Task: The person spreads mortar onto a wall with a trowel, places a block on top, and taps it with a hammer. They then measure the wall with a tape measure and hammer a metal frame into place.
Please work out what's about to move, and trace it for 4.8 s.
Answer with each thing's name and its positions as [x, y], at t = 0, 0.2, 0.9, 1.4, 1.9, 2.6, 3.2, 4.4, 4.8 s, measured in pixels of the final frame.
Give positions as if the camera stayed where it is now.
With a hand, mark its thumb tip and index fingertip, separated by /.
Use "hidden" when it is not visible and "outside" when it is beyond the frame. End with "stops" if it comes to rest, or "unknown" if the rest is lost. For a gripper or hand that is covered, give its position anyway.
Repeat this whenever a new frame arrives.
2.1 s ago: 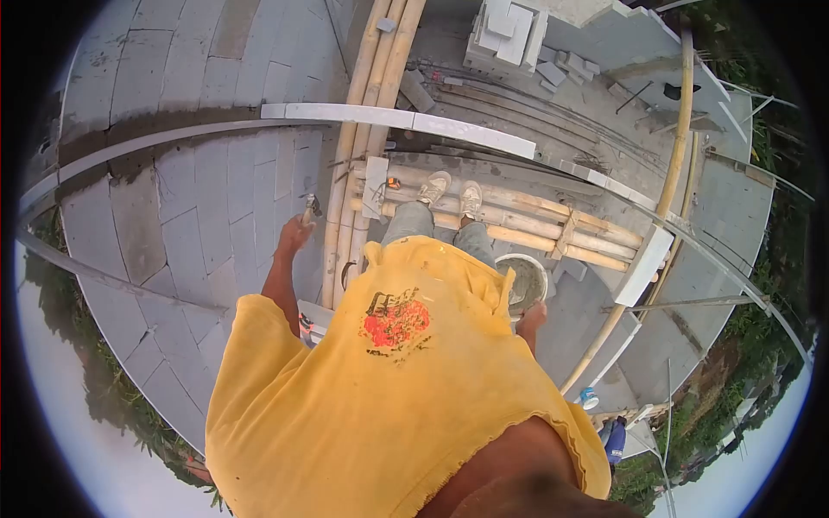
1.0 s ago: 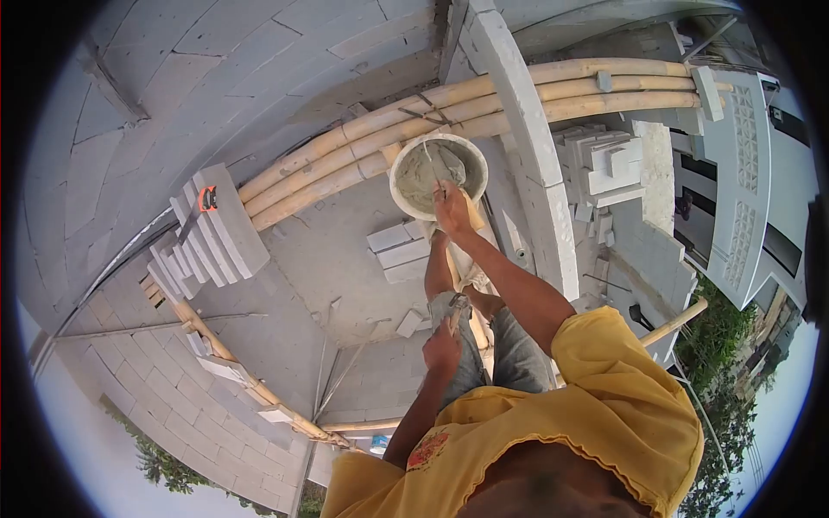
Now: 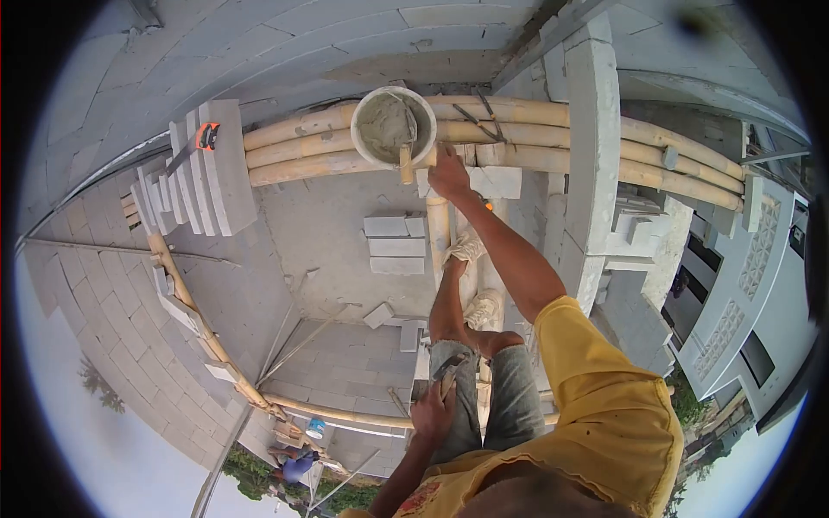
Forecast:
claw hammer with wooden handle: [446, 385] [447, 379] [572, 414] [471, 241] [457, 177] [464, 186] stops
orange and black tape measure: [488, 206] [488, 206] [488, 206] [488, 206] [488, 206] [486, 207] [487, 225] [468, 202] [489, 260]
left hand: [453, 388]/[442, 383] [459, 390]/[444, 380] [582, 416]/[572, 393] [488, 216]/[483, 222] [454, 193]/[456, 172] [482, 218]/[495, 209] [478, 234]/[489, 230] [480, 195]/[470, 198] [505, 255]/[495, 253]
right hand: [430, 167]/[438, 142] [506, 263]/[517, 252] [550, 479]/[590, 415] [500, 340]/[507, 321] [501, 325]/[506, 312] [497, 321]/[502, 309] [498, 334]/[504, 321] [507, 346]/[512, 333] [496, 365]/[504, 350]

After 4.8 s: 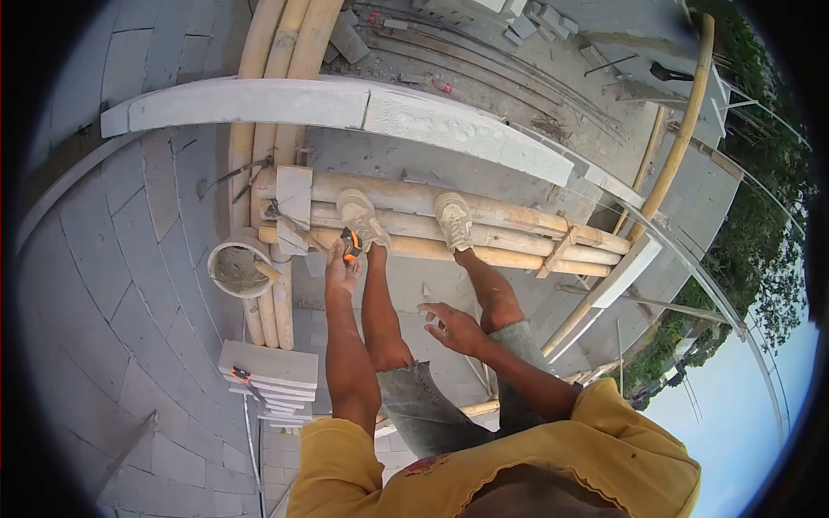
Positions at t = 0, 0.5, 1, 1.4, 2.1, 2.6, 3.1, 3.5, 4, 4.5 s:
orange and black tape measure: [350, 245] [487, 468] outside [634, 492] [578, 455] [507, 462] [445, 461] [406, 456] [348, 342] [317, 259]
left hand: [337, 238]/[340, 241] [477, 454]/[487, 445] [623, 517]/[597, 484] [654, 479]/[638, 453] [603, 438]/[591, 440] [518, 454]/[510, 456] [492, 461]/[492, 452] [387, 445]/[387, 434] [297, 263]/[290, 267] [315, 231]/[313, 234]
right hand: [428, 330]/[422, 306] [493, 490]/[500, 470] outside [635, 507]/[650, 483] [592, 414]/[575, 411] [629, 389]/[627, 377] [639, 367]/[640, 347] [583, 399]/[593, 368] [531, 375]/[550, 341] [531, 361]/[555, 329]

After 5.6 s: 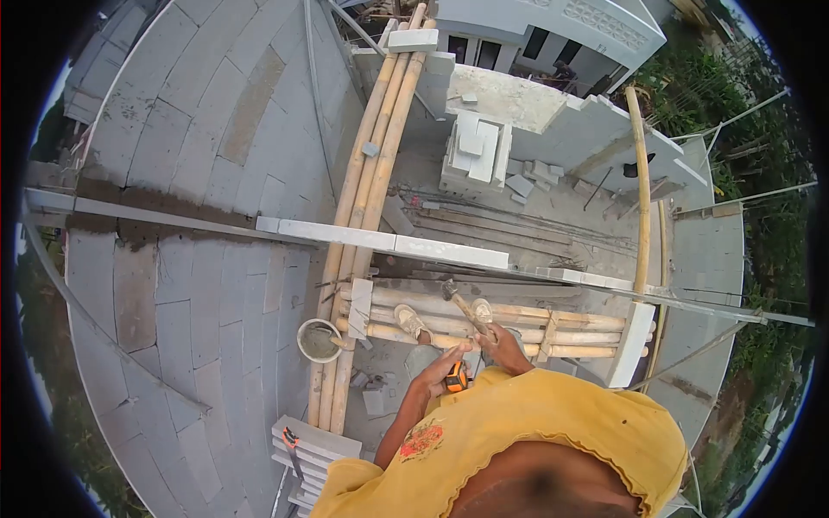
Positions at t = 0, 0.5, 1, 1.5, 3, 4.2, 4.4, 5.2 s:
claw hammer with wooden handle: [469, 312] [570, 320] [540, 386] [568, 388] [632, 414] [667, 407] [672, 396] [697, 396]
orange and black tape measure: [456, 377] [379, 309] [451, 337] hidden [673, 323] [724, 304] [729, 301] [721, 294]
left hand: [462, 346]/[469, 354] [380, 284]/[382, 291] [473, 315]/[464, 326] [510, 354]/[507, 348] [677, 332]/[670, 319] [724, 312]/[719, 310] [729, 311]/[726, 305] [723, 304]/[719, 296]
right hand: [476, 335]/[481, 325] [555, 345]/[562, 338] [535, 394]/[532, 394] [571, 401]/[568, 398] [637, 415]/[632, 419] [677, 402]/[668, 408] [679, 395]/[674, 399] [698, 397]/[695, 400]

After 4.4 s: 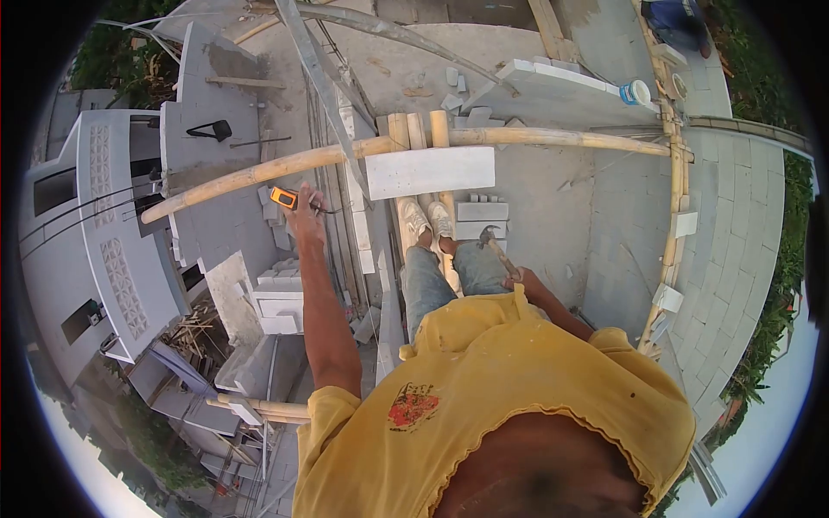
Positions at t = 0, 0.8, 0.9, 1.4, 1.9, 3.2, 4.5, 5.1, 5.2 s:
claw hammer with wooden handle: [504, 259] [515, 166] [490, 133] [410, 81] [354, 69] [318, 82] [336, 89] stops
orange and black tape measure: [284, 198] [286, 216] [300, 220] [315, 153] [326, 143] stops
left hand: [303, 180]/[297, 184] [299, 204]/[293, 211] [312, 208]/[305, 214] [321, 137]/[308, 148] [337, 129]/[318, 134] stops
right hand: [502, 275]/[508, 274] [520, 180]/[526, 185] [499, 147]/[505, 145] [413, 85]/[415, 78] [354, 71]/[350, 67] [333, 82]/[329, 78] [344, 84]/[339, 82] stops

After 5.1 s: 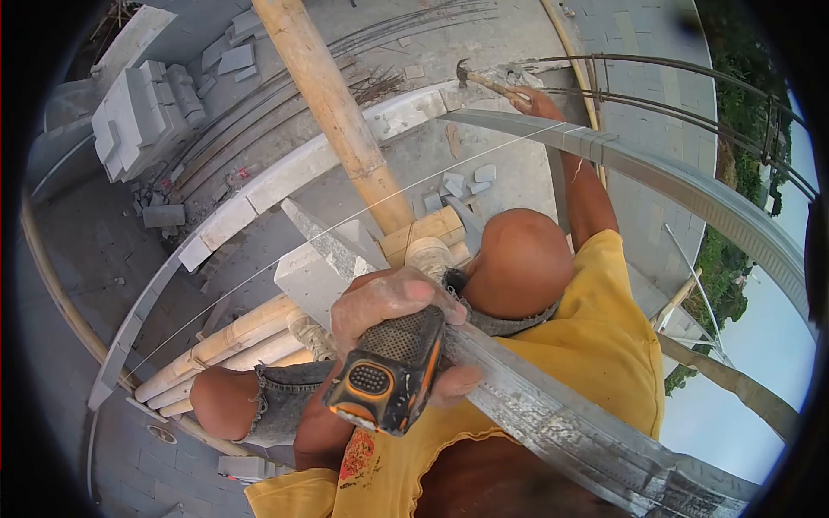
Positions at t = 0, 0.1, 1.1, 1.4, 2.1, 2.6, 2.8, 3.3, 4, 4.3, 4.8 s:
claw hammer with wooden handle: [492, 85] [487, 86] [500, 75] [500, 76] [501, 88] [494, 87] [502, 98] [513, 92] [505, 83] [495, 84] [494, 94]
orange and black tape measure: [387, 372] [387, 372] [391, 378] [390, 379] [391, 379] [392, 386] [393, 381] [391, 385] [394, 385] [397, 386] [406, 387]
left hand: [484, 379]/[410, 281] [485, 380]/[412, 282] [488, 384]/[430, 289] [483, 385]/[428, 292] [483, 379]/[422, 284] [475, 377]/[427, 283] [478, 376]/[424, 286] [477, 383]/[432, 281] [477, 377]/[431, 285] [481, 375]/[424, 287] [471, 381]/[436, 286]
right hand: [511, 100]/[511, 88] [509, 105]/[506, 90] [512, 94]/[517, 80] [507, 94]/[513, 82] [519, 103]/[523, 89] [509, 108]/[511, 99] [516, 111]/[518, 100] [523, 109]/[527, 100] [517, 107]/[521, 96] [513, 107]/[514, 93] [510, 113]/[511, 102]

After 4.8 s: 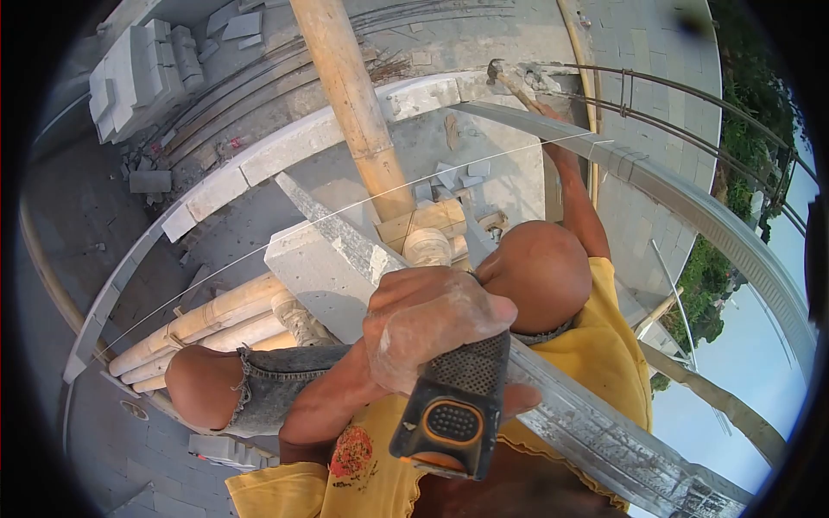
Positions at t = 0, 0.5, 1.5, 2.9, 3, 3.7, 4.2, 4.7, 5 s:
claw hammer with wooden handle: [516, 91] [488, 86] [423, 130] [459, 106] [458, 99] [507, 183] [521, 99] [534, 81] [521, 89]
orange and black tape measure: [456, 407] [453, 410] [470, 393] [483, 392] [484, 391] [483, 394] [469, 394] [466, 399] [464, 404]
left hand: [511, 394]/[522, 299] [522, 395]/[524, 294] [525, 384]/[499, 299] [522, 389]/[499, 308] [525, 387]/[498, 312] [533, 382]/[503, 312] [527, 382]/[482, 311] [523, 380]/[495, 304] [535, 399]/[503, 302]
right hand: [530, 112]/[532, 101] [513, 106]/[515, 95] [448, 150]/[450, 134] [465, 134]/[471, 115] [465, 135]/[472, 115] [515, 192]/[523, 180] [536, 116]/[533, 115] [535, 110]/[542, 98] [532, 115]/[536, 104]

